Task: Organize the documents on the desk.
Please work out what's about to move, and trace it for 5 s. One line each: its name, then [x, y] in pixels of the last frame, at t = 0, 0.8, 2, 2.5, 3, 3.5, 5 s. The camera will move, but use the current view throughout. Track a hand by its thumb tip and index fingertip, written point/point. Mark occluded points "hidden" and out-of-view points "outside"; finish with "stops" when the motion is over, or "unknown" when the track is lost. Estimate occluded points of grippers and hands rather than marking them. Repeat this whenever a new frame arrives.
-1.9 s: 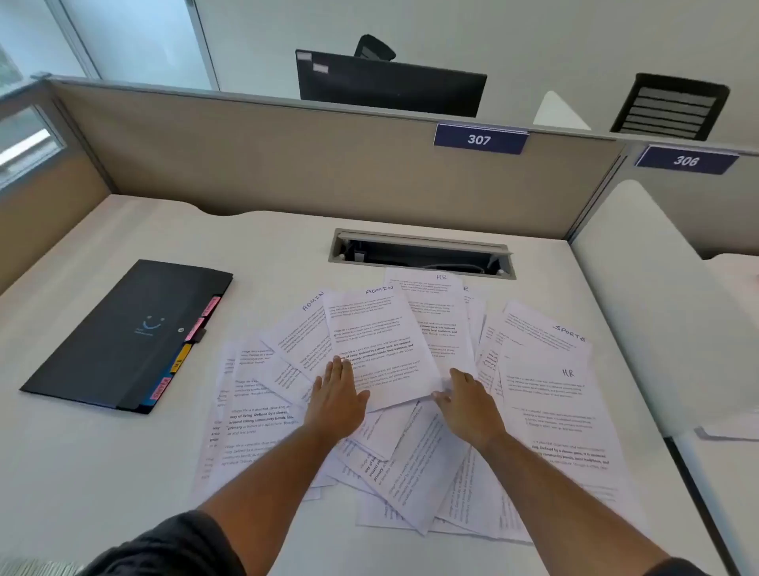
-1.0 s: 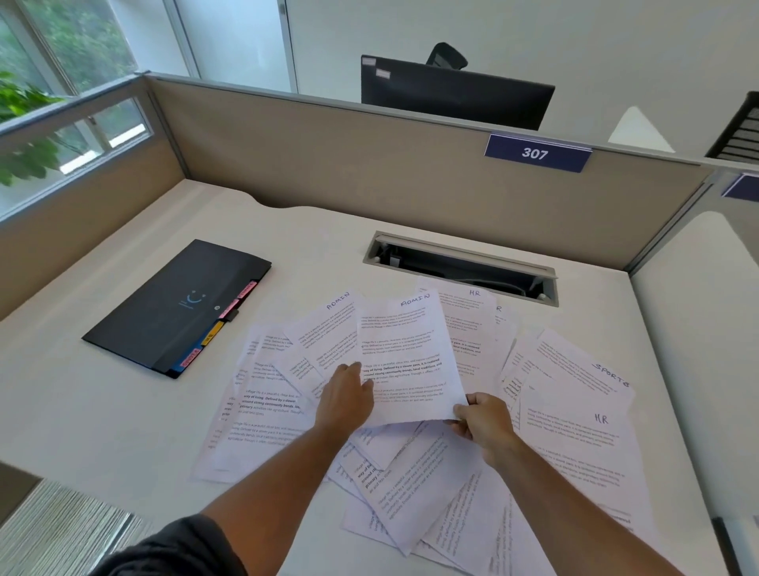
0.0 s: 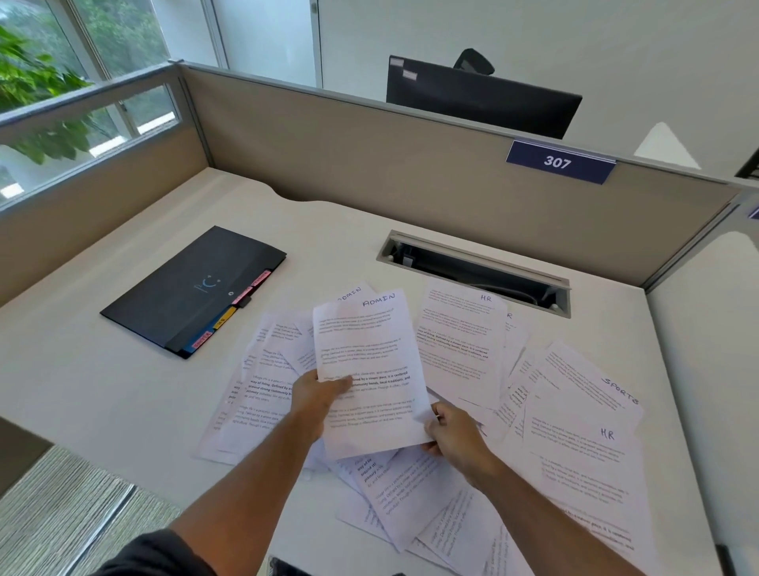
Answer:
white sheet marked ADMIN: [371, 374] [281, 363] [270, 382] [252, 408] hidden hidden hidden
white sheet marked ADMIN: [338, 298] [340, 340] [308, 361] [252, 340] [236, 358] [233, 363] [253, 368]
white sheet marked ADMIN: hidden hidden [332, 363] [332, 363] [332, 363] [332, 363] [313, 332]
left hand: [351, 386]/[343, 376] [255, 368]/[259, 356] [239, 391]/[249, 381] [245, 364]/[257, 374] [245, 383]/[250, 373] [221, 382]/[232, 366] [257, 378]/[268, 367]
right hand: [433, 425]/[421, 424] [358, 414]/[375, 385] [377, 358]/[378, 369] [291, 399]/[298, 400] [257, 428]/[269, 416] [344, 421]/[360, 398] [342, 371]/[336, 378]

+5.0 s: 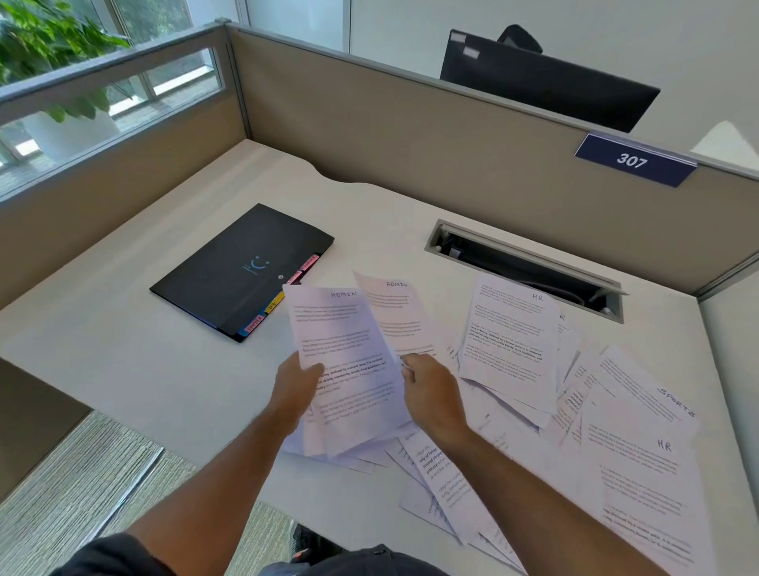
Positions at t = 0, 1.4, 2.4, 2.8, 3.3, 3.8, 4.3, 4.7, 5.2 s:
white sheet marked ADMIN: [403, 333] [332, 361] [316, 352] [310, 354] [318, 355] [341, 363] [311, 364] hidden hidden
white papers marked ADMIN: hidden [426, 372] [426, 375] [424, 362] [479, 256] [484, 308] [394, 360] [350, 366] [374, 319]
left hand: [320, 369]/[330, 358] [297, 362]/[311, 346] [279, 363]/[291, 345] [273, 365]/[286, 347] [287, 360]/[298, 341] [306, 363]/[318, 344] [307, 360]/[319, 348] [317, 345]/[324, 344] [350, 303]/[353, 294]
right hand: [409, 368]/[401, 375] [435, 377]/[453, 351] [425, 358]/[450, 323] [450, 322]/[453, 326] [523, 272]/[522, 272] [527, 324]/[527, 320] [440, 352]/[436, 348] [398, 354]/[393, 354] [410, 329]/[419, 318]

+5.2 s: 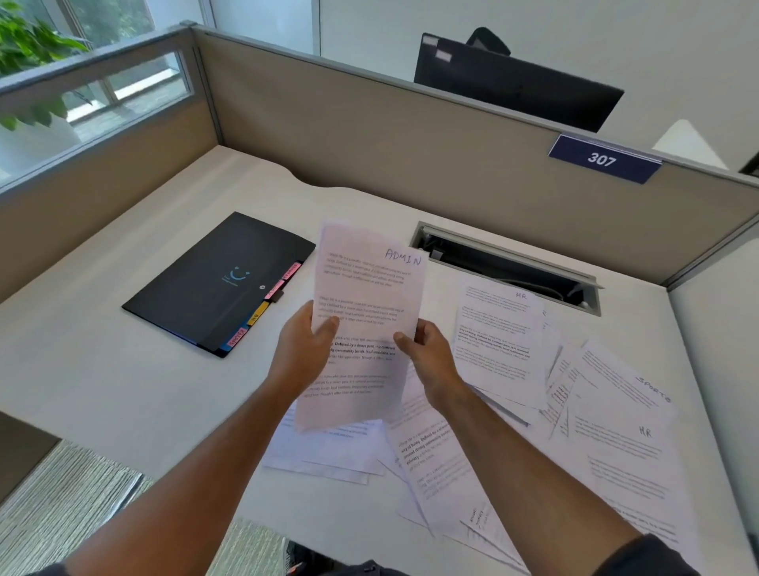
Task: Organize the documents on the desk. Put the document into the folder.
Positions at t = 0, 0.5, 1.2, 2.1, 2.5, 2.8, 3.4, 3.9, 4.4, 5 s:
white papers marked ADMIN: [362, 327] [440, 258] [492, 316] [481, 350] [452, 352] [413, 369] [383, 376] [375, 376] [367, 373] [354, 365]
left hand: [337, 313]/[340, 303] [391, 257]/[396, 256] [434, 311]/[438, 300] [426, 350]/[444, 332] [408, 339]/[409, 329] [371, 355]/[371, 343] [276, 345]/[281, 342] [241, 335]/[221, 311] [227, 332]/[212, 314] [212, 335]/[214, 314]
right hand: [398, 334]/[407, 323] [458, 298]/[470, 277] [509, 362]/[517, 340] [500, 387]/[507, 363] [488, 381]/[488, 368] [448, 400]/[444, 385] [415, 404]/[414, 390] [406, 404]/[405, 390] [397, 402]/[396, 388] [384, 392]/[382, 377]

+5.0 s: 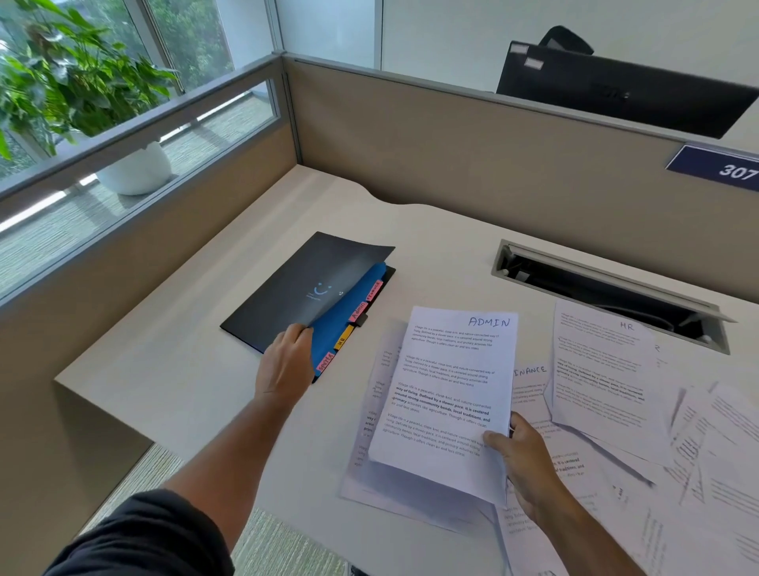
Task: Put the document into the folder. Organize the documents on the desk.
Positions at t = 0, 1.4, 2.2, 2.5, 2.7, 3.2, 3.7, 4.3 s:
white papers marked ADMIN: [449, 400] [379, 345] [353, 318] [342, 321] [333, 322] [308, 342] hidden hidden
left hand: [305, 358]/[306, 338] [286, 344]/[293, 339] [288, 341]/[293, 335] [289, 341]/[295, 335] [290, 339]/[294, 335] [291, 347]/[294, 339] [302, 367]/[309, 350] [331, 388]/[342, 370]
right hand: [484, 433]/[482, 417] [418, 371]/[414, 356] [375, 337]/[375, 331] [356, 337]/[354, 335] [342, 331]/[349, 333] [332, 325]/[326, 324] [350, 335]/[345, 327] [435, 387]/[429, 383]

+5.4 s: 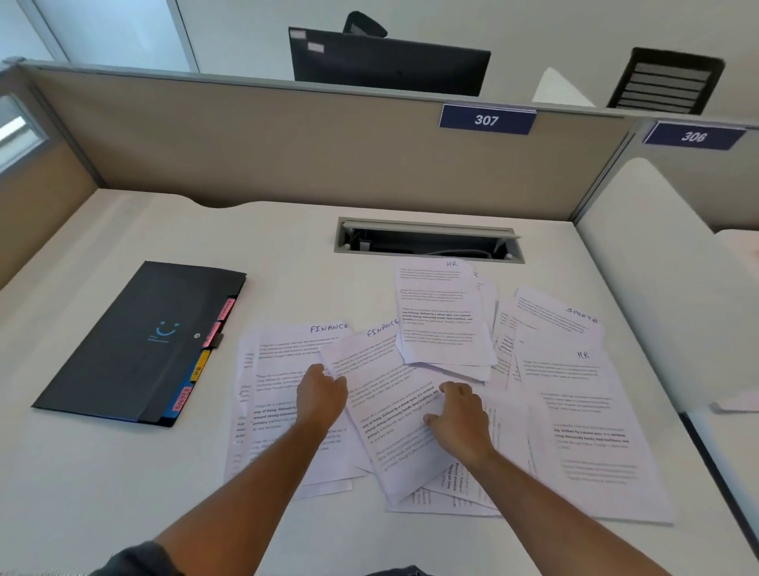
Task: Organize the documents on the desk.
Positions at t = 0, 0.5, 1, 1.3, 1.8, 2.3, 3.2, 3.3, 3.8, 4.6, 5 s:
white sheet marked FINANCE: [394, 410] [398, 409] [382, 411] [362, 408] [360, 419] [384, 393] [405, 387] [406, 387] [412, 384] [417, 379] [433, 376]
white sheet marked FINANCE: [291, 398] [291, 398] [291, 398] [291, 398] [291, 398] [291, 398] [303, 403] [303, 403] [296, 398] [333, 373] [368, 393]
left hand: [338, 379]/[325, 370] [360, 384]/[355, 375] [346, 374]/[337, 369] [324, 381]/[317, 374] [315, 388]/[308, 380] [289, 382]/[262, 374] [295, 395]/[242, 387] [296, 395]/[241, 388] [251, 384]/[251, 385] [300, 362]/[302, 362] [333, 372]/[330, 375]
right hand: [426, 412]/[440, 388] [424, 415]/[438, 390] [414, 397]/[426, 381] [400, 387]/[412, 389] [393, 397]/[401, 400] [423, 388]/[421, 387] [446, 386]/[445, 390] [447, 385]/[446, 390] [452, 385]/[450, 388] [442, 381]/[438, 383] [427, 386]/[426, 390]

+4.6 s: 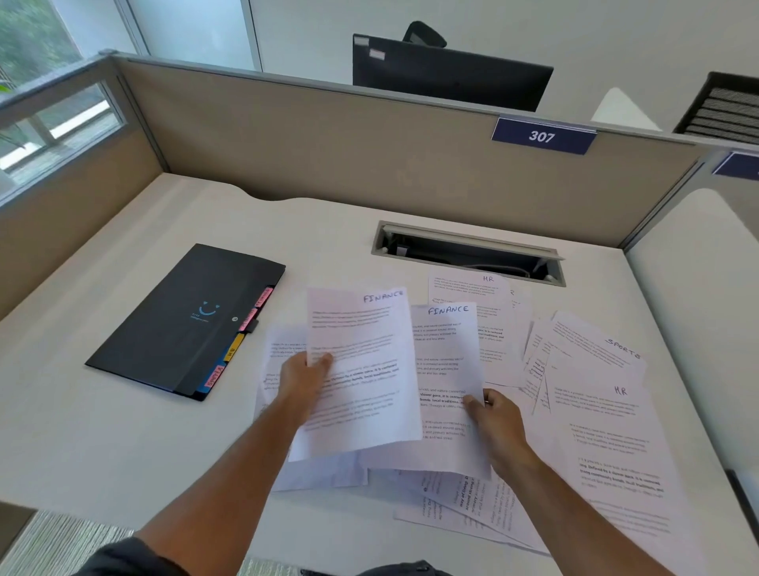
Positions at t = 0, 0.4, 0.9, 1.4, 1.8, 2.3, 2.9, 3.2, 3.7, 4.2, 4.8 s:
white sheet marked FINANCE: [442, 390] [459, 388] hidden hidden hidden hidden hidden hidden hidden hidden hidden
white sheet marked FINANCE: [359, 372] [392, 399] [394, 407] [400, 404] [412, 395] [423, 390] [441, 390] [454, 399] hidden hidden hidden
white papers marked FINANCE: [285, 386] [285, 386] [285, 386] [285, 386] [285, 386] [295, 406] [300, 374] [374, 389] [429, 423] [429, 416] [437, 308]
left hand: [328, 356]/[329, 357] [359, 370]/[355, 373] [362, 374]/[357, 372] [332, 373]/[320, 375] [304, 391]/[258, 382] [280, 387]/[268, 382] [261, 345]/[266, 349] [325, 352]/[328, 357] [370, 373]/[355, 365] [343, 355]/[345, 354] [370, 293]/[375, 279]
right hand: [467, 396]/[463, 397] [451, 399]/[450, 402] [456, 398]/[437, 414] [445, 413]/[442, 404] [455, 407]/[453, 396] [466, 404]/[463, 394] [478, 405]/[475, 397] [473, 408]/[469, 397] [455, 422]/[443, 418] [421, 413]/[417, 411] [462, 338]/[459, 323]

